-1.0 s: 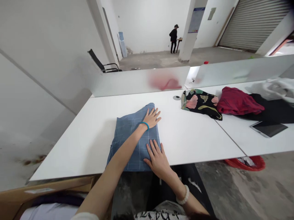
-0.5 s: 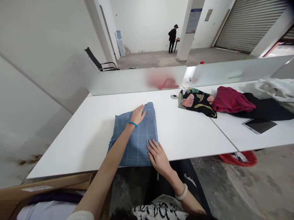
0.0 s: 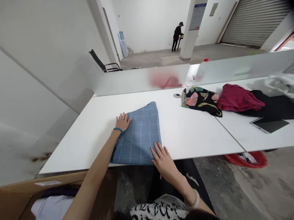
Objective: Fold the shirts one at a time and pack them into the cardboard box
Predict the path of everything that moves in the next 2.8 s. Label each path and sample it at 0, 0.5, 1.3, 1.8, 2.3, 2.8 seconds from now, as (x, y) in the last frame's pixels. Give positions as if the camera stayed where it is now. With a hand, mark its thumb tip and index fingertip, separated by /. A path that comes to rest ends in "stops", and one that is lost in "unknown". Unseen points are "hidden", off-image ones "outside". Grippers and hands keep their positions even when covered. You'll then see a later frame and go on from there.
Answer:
blue checked shirt: (138, 136) (138, 136) (137, 137) (145, 147) (143, 149) (80, 184)
left hand: (131, 119)/(127, 114) (130, 160)/(129, 148) (125, 121)/(120, 124) (132, 124)/(132, 126) (130, 122)/(131, 116) (37, 180)/(34, 170)
right hand: (153, 160)/(151, 149) (141, 146)/(136, 140) (155, 155)/(157, 162) (167, 166)/(162, 167) (164, 165)/(161, 167) (112, 177)/(114, 175)

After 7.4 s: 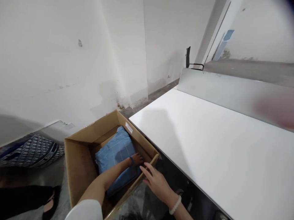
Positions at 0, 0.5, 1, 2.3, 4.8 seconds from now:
black floral shirt: hidden hidden hidden outside (282, 182)
left hand: (144, 164)/(142, 163) (145, 153)/(146, 151) (128, 171)/(126, 169) outside (206, 133)/(200, 136)
right hand: (146, 178)/(140, 168) (145, 176)/(142, 174) (149, 181)/(142, 172) outside outside

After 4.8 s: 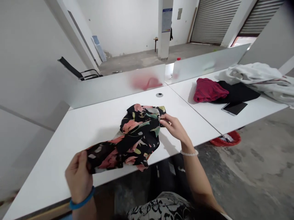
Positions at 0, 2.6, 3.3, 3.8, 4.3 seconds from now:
left hand: (87, 151)/(91, 153) (100, 162)/(104, 156) unknown
right hand: (160, 120)/(159, 123) (135, 112)/(136, 108) (155, 110)/(154, 109) (174, 167)/(171, 160) (242, 114)/(226, 108)

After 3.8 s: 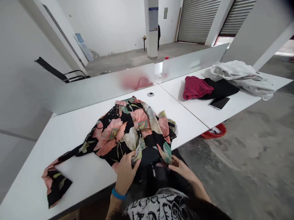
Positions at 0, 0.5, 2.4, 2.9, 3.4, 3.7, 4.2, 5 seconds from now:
left hand: (138, 159)/(137, 155) (149, 160)/(148, 153) unknown
right hand: (169, 166)/(165, 159) (225, 109)/(211, 105) (150, 130)/(147, 127) (142, 122)/(142, 115) (132, 117)/(131, 110) (134, 114)/(131, 107) (185, 148)/(181, 149) (175, 153)/(169, 153)

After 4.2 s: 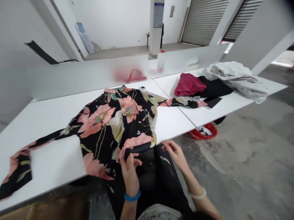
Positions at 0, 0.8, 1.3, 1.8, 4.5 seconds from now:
black floral shirt: (119, 127) (120, 125) (121, 129) (123, 130) (125, 130)
left hand: (132, 155)/(126, 150) (107, 156)/(111, 151) (124, 164)/(127, 159) (126, 175)/(130, 171) (138, 161)/(138, 157)
right hand: (165, 144)/(162, 145) (152, 149)/(146, 147) (174, 157)/(172, 158) (178, 161)/(176, 156) (175, 148)/(174, 141)

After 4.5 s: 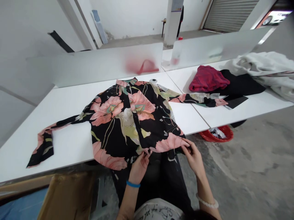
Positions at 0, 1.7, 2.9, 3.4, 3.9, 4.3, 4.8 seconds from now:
black floral shirt: (132, 122) (134, 123) hidden (144, 124) (144, 124) (143, 124) (143, 122)
right hand: (183, 147)/(183, 140) (200, 148)/(195, 138) (125, 132)/(125, 123) (127, 133)/(125, 125) stops

